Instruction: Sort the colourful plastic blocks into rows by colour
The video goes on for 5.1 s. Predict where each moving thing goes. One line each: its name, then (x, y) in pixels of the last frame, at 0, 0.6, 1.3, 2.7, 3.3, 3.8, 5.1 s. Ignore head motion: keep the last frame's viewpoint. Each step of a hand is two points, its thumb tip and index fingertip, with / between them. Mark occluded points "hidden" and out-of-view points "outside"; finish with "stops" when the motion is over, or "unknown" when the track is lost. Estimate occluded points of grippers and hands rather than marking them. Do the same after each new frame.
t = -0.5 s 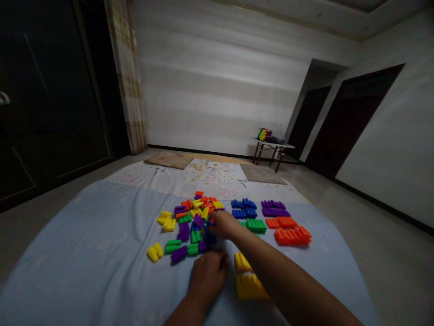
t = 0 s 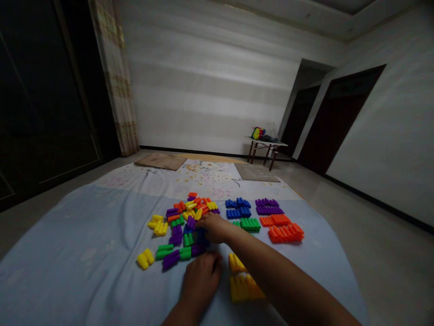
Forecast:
blue plastic block: (200, 231) (229, 200) stops
left hand: (217, 262)/(221, 260) (217, 262)/(222, 263) (217, 261)/(222, 263) (217, 260)/(222, 263) (217, 261)/(222, 262) (218, 262)/(222, 264) (196, 217)/(193, 211)
right hand: (208, 235)/(194, 229) (233, 203)/(226, 194) (236, 205)/(230, 198) (248, 204)/(242, 199) (249, 206)/(241, 199) (262, 228)/(254, 223) (266, 235)/(257, 230)

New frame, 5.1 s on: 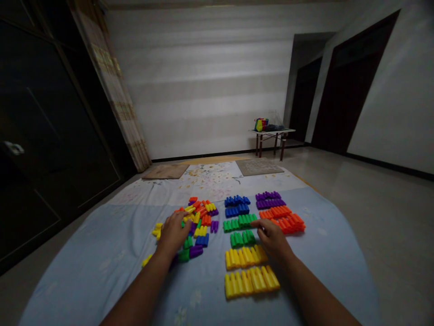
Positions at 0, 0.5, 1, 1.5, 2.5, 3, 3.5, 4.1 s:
orange plastic block: hidden hidden (189, 227) (189, 227) (199, 237) (216, 235) (221, 247) (222, 245)
left hand: (189, 221)/(188, 215) (185, 216)/(185, 212) (174, 224)/(174, 218) (182, 225)/(182, 219) (201, 242)/(196, 232) (215, 243)/(213, 227) (223, 255)/(219, 239) (222, 252)/(214, 236)
right hand: (260, 230)/(251, 226) (259, 231)/(249, 227) (256, 232)/(247, 229) (256, 234)/(246, 230) (263, 227)/(254, 222) (265, 225)/(256, 221) (262, 229)/(252, 225) (239, 247)/(231, 234)

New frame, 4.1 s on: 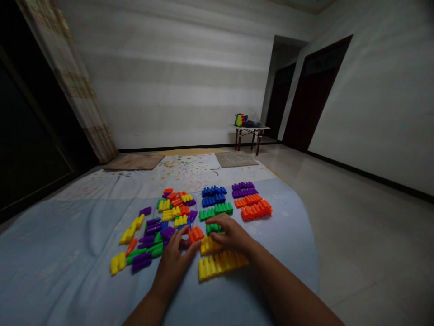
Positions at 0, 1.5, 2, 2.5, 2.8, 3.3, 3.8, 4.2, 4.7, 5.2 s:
orange plastic block: (196, 235) (259, 203) stops
purple plastic block: (167, 234) (167, 234) (167, 234) (167, 234) (167, 234) (170, 236) (184, 228) (184, 231) (183, 233) (220, 192)
left hand: (196, 242)/(188, 227) (192, 238)/(190, 230) (191, 239)/(191, 230) (189, 241)/(193, 233) (186, 243)/(192, 232) (163, 240)/(171, 231) (180, 227)/(177, 219) (181, 234)/(181, 226) (181, 240)/(183, 228) (221, 195)/(218, 188)
right hand: (213, 234)/(205, 223) (262, 209)/(253, 199) (259, 209)/(251, 201) (236, 216)/(231, 213) (230, 226)/(225, 223) (236, 222)/(230, 218) stops

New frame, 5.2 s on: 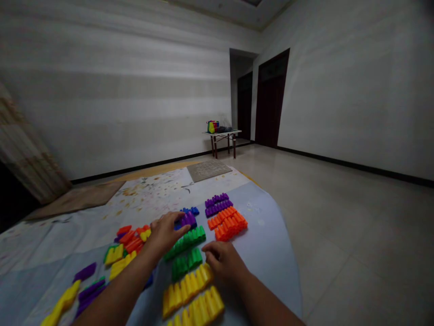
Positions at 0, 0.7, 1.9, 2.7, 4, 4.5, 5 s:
purple plastic block: (187, 220) (225, 197) (216, 201) stops
purple plastic block: hidden hidden hidden (117, 279) (130, 278) (176, 231) (207, 199)
left hand: (187, 226)/(185, 216) (227, 202)/(224, 200) (109, 254)/(113, 253) (114, 286)/(120, 273) (124, 285)/(129, 265) unknown

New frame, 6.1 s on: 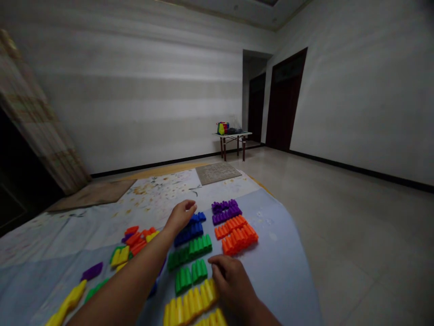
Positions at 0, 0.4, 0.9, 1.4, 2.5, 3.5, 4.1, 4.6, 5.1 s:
left hand: (197, 206)/(196, 204) (120, 250)/(122, 246) (81, 283)/(85, 270) (94, 287)/(96, 280) (127, 287)/(135, 269) outside (89, 288)/(95, 278) (86, 305)/(85, 310) (109, 307)/(115, 301)
right hand: (216, 267)/(207, 263) (215, 270)/(208, 268) (215, 272)/(210, 268) stops

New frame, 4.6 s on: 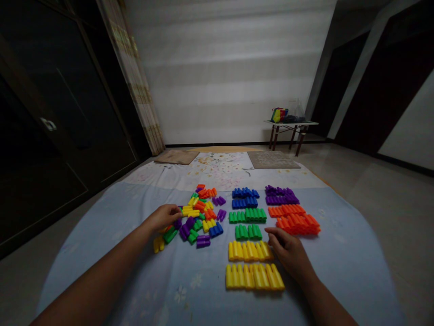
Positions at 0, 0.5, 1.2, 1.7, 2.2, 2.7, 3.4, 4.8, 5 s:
purple plastic block: (185, 231) (195, 227) (205, 223) (205, 220) (254, 192) (285, 190) (283, 189) (273, 197) (273, 197)
purple plastic block: (203, 241) (203, 241) (203, 241) (203, 241) (203, 241) hidden hidden (204, 236) (210, 235)
left hand: (185, 215)/(182, 218) (196, 222)/(197, 220) (202, 228)/(205, 216) (203, 226)/(204, 219) (251, 199)/(247, 189) (283, 197)/(280, 191) (283, 192)/(278, 187) (205, 242)/(207, 231) (212, 242)/(211, 228)

